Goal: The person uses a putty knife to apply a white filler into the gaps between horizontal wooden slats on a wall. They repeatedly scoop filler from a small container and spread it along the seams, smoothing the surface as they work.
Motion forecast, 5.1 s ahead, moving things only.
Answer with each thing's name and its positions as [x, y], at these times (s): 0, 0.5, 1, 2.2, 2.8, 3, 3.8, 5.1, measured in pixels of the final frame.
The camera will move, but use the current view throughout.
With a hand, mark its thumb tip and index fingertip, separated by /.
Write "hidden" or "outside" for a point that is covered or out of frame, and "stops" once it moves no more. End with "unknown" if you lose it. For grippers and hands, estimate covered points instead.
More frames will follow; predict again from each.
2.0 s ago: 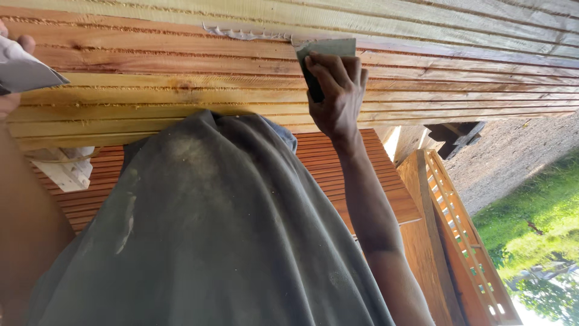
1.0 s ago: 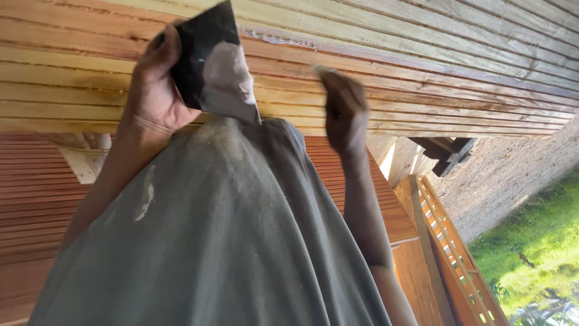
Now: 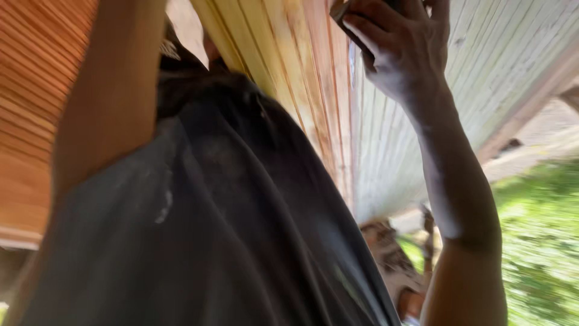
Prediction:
small putty knife with dark grip: [355, 23] [383, 67] [379, 153] [357, 113] [356, 96] [356, 84] [444, 132] [351, 83]
right hand: [371, 30]/[355, 20] [386, 101]/[363, 88] [373, 167]/[375, 158] [356, 126]/[357, 108] [355, 109]/[358, 90] [355, 96]/[358, 75] [436, 154]/[450, 131] [354, 92]/[356, 76]

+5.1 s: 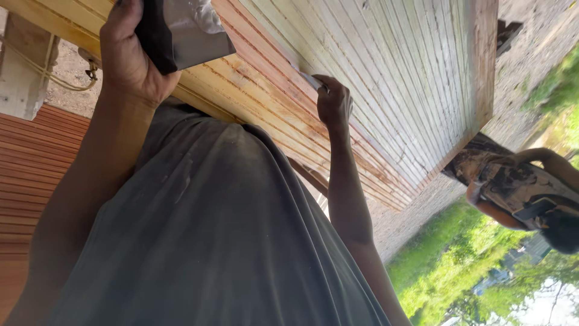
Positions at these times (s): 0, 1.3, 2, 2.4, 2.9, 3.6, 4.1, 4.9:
wide black scraper with a lump of filler: [184, 33] [170, 34] [133, 45] [3, 29] outside outside outside outside
small putty knife with dark grip: [315, 82] [260, 82] [195, 112] [205, 126] outside outside outside outside
left hand: outside outside [84, 20]/[118, 27] outside outside unknown
right hand: [321, 87]/[316, 76] [287, 128]/[281, 104] [192, 131]/[174, 115] [233, 134]/[222, 96] outside outside outside outside

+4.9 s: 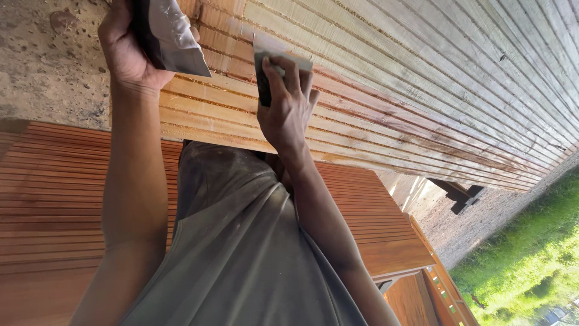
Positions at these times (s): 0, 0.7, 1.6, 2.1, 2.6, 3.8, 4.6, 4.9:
wide black scraper with a lump of filler: [170, 36] [156, 37] [130, 38] [120, 33] [128, 32] [147, 34] [119, 32] [100, 41]
small putty knife with dark grip: [279, 65] [309, 88] [338, 100] [352, 102] [364, 98] [332, 78] [391, 117] [368, 108]
left hand: outside/[146, 8] [101, 8]/[132, 16] [87, 6]/[118, 21] [85, 11]/[111, 26] [83, 7]/[117, 17] outside/[123, 8] outside/[113, 9] outside/[107, 15]
right hand: [270, 94]/[268, 59] [299, 102]/[299, 75] [329, 113]/[329, 90] [341, 113]/[343, 93] [357, 103]/[361, 91] [329, 81]/[325, 76] [386, 118]/[385, 106] [357, 115]/[363, 98]

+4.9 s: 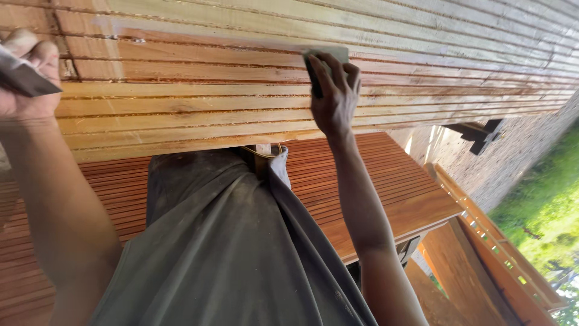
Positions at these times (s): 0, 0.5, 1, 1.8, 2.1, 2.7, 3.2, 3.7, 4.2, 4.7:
wide black scraper with a lump of filler: [23, 74] hidden hidden [258, 58] [247, 87] [247, 89] [267, 106] [136, 88] [157, 101] [156, 86]
small putty knife with dark grip: [324, 66] [334, 70] [345, 75] [329, 100] [350, 71] [369, 80] [329, 124] [331, 82] [332, 50] [217, 66]
right hand: [316, 77]/[313, 57] [323, 81]/[322, 59] [345, 83]/[341, 63] [315, 112]/[318, 94] [338, 89]/[344, 67] [359, 91]/[361, 71] [316, 148]/[319, 130] [409, 62]/[407, 63] [331, 58]/[330, 56] [238, 84]/[231, 67]

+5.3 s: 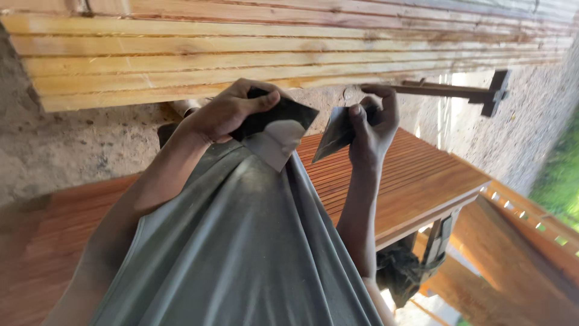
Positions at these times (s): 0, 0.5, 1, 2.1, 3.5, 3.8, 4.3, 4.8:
wide black scraper with a lump of filler: [276, 129] [312, 150] [313, 154] [72, 11] outside outside outside outside
small putty knife with dark grip: [340, 131] [382, 162] [326, 148] [142, 28] hidden outside outside outside
left hand: [273, 95]/[282, 110] [323, 120]/[314, 130] [320, 119]/[308, 137] outside outside outside outside outside
right hand: [348, 106]/[361, 90] [386, 141]/[411, 139] [334, 120]/[346, 130] [149, 72]/[121, 52] unknown

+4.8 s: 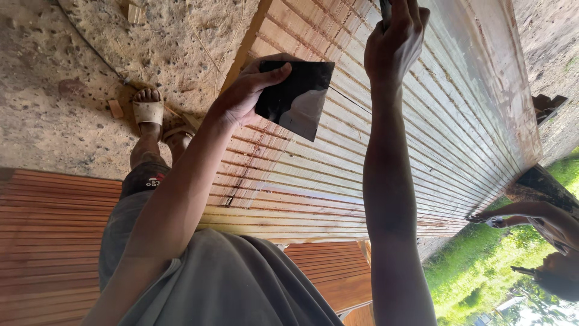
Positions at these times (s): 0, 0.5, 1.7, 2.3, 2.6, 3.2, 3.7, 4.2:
small putty knife with dark grip: [385, 13] [383, 9] outside [376, 14] [413, 27] [381, 27] [372, 28] [386, 28]
left hand: [294, 63]/[309, 62] [294, 61]/[310, 62] [299, 58]/[312, 56] [300, 57]/[316, 54] [298, 55]/[313, 53] [299, 54]/[314, 54] [302, 52]/[319, 51] [304, 49]/[321, 45]
right hand: [392, 24]/outside [391, 20]/outside outside [387, 29]/[378, 2] [417, 49]/[417, 22] [386, 41]/[380, 12] [379, 45]/[375, 15] [391, 47]/[381, 21]

